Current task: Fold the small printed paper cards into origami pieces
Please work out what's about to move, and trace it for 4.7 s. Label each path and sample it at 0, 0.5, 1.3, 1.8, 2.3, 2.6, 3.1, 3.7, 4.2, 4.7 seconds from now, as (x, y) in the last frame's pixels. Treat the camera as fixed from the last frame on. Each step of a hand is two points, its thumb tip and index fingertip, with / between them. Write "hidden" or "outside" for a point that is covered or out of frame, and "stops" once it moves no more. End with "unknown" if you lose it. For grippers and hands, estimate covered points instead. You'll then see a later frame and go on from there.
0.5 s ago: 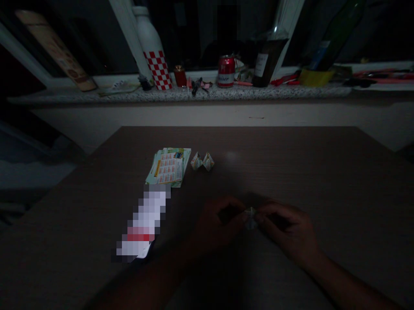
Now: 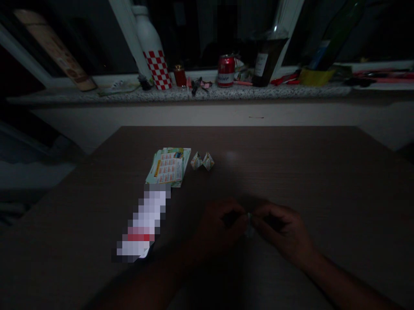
folded printed paper origami boat: (249, 226) (250, 229) (250, 216) (257, 204) (272, 215) (272, 219) (255, 214) (252, 218) (251, 220) (239, 219)
left hand: (246, 217)/(247, 224) (246, 220)/(247, 227) (239, 205)/(241, 209) (240, 209)/(241, 209) (262, 241)/(264, 240) (264, 243)/(263, 238) (253, 213)/(253, 221) (253, 214)/(249, 219) (256, 220)/(248, 226) (242, 217)/(237, 221)
right hand: (253, 218)/(253, 225) (251, 219)/(254, 227) (263, 205)/(261, 212) (275, 195)/(273, 195) (285, 195)/(283, 198) (281, 196)/(279, 200) (266, 201)/(261, 204) (258, 216)/(263, 238) (261, 208)/(266, 235) (259, 223)/(253, 211)

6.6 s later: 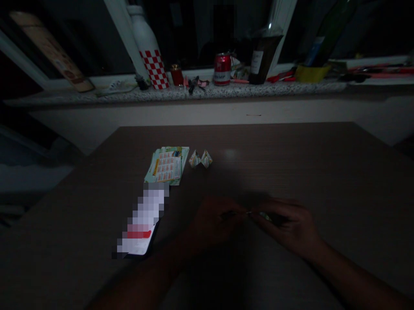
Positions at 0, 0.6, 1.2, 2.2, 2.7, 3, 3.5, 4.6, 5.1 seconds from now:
folded printed paper origami boat: (253, 214) (257, 221) (256, 221) (255, 217) (254, 219) (254, 217) (255, 222) (260, 220) (262, 227)
left hand: (245, 215)/(247, 218) (247, 224)/(251, 222) (247, 222)/(252, 224) (245, 215)/(245, 218) (248, 221)/(249, 221) (244, 219)/(246, 217) (247, 225)/(247, 222) (240, 221)/(241, 218) (247, 229)/(246, 226)
right hand: (255, 218)/(251, 216) (256, 224)/(254, 225) (264, 222)/(264, 226) (271, 219)/(273, 224) (259, 224)/(256, 220) (261, 221)/(259, 219) (257, 225)/(252, 225) (260, 221)/(262, 224) (254, 229)/(250, 230)

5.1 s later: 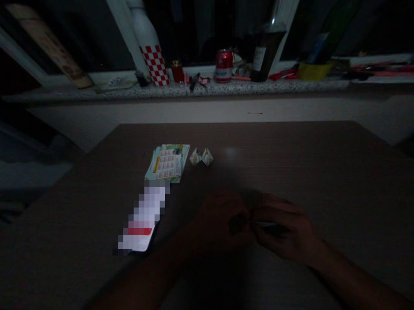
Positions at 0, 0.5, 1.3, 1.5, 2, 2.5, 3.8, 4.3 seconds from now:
folded printed paper origami boat: (263, 224) (271, 212) (260, 221) (258, 220) (261, 217) (260, 206) (258, 213) (248, 208)
left hand: (249, 226)/(247, 223) (233, 214)/(232, 213) (246, 221)/(249, 211) (248, 214)/(248, 212) (250, 215)/(249, 219) (241, 205)/(241, 210) (255, 214)/(254, 225) (244, 200)/(246, 213)
right hand: (255, 226)/(252, 228) (268, 214)/(268, 217) (252, 213)/(252, 207) (251, 213)/(255, 208) (253, 219)/(265, 215) (258, 212)/(278, 206) (253, 209)/(254, 212) (254, 206)/(248, 202)

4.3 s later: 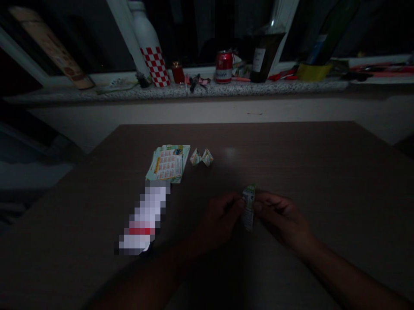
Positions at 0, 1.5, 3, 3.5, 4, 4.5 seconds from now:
folded printed paper origami boat: (248, 208) (244, 205) (237, 198) (220, 187) (207, 155) (207, 156)
left hand: (244, 200)/(246, 213) (245, 207)/(243, 214) (239, 202)/(237, 206) (219, 186)/(219, 190) (205, 171)/(204, 173) (202, 173)/(204, 173)
right hand: (254, 206)/(248, 202) (249, 208)/(248, 212) (240, 210)/(228, 199) (224, 195)/(220, 196) (209, 158)/(208, 156) (206, 162)/(206, 157)

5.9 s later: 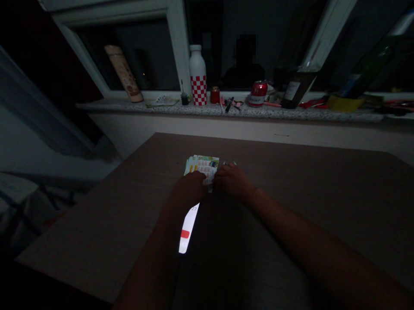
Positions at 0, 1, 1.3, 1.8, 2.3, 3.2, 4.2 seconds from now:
green printed paper card: (202, 173) (286, 190) (294, 218) (288, 223) (282, 220) stops
left hand: (205, 187)/(207, 182) (287, 210)/(288, 208) (281, 213)/(276, 208) (278, 217)/(267, 213) (271, 212)/(261, 210) stops
right hand: (215, 184)/(215, 185) (290, 210)/(279, 188) (294, 214)/(288, 205) (288, 214)/(282, 206) (291, 210)/(286, 197) stops

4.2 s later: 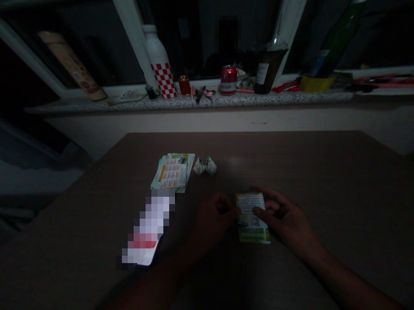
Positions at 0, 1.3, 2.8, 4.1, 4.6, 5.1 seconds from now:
green printed paper card: (253, 218) (253, 218) (252, 219) (240, 216) stops
left hand: (240, 210)/(231, 211) (240, 211)/(232, 212) (239, 210)/(232, 211) (227, 208)/(224, 209) stops
right hand: (255, 208)/(256, 190) (255, 208)/(256, 191) (254, 210)/(257, 192) (260, 207)/(261, 186) (253, 216)/(247, 197) (255, 228)/(249, 195)

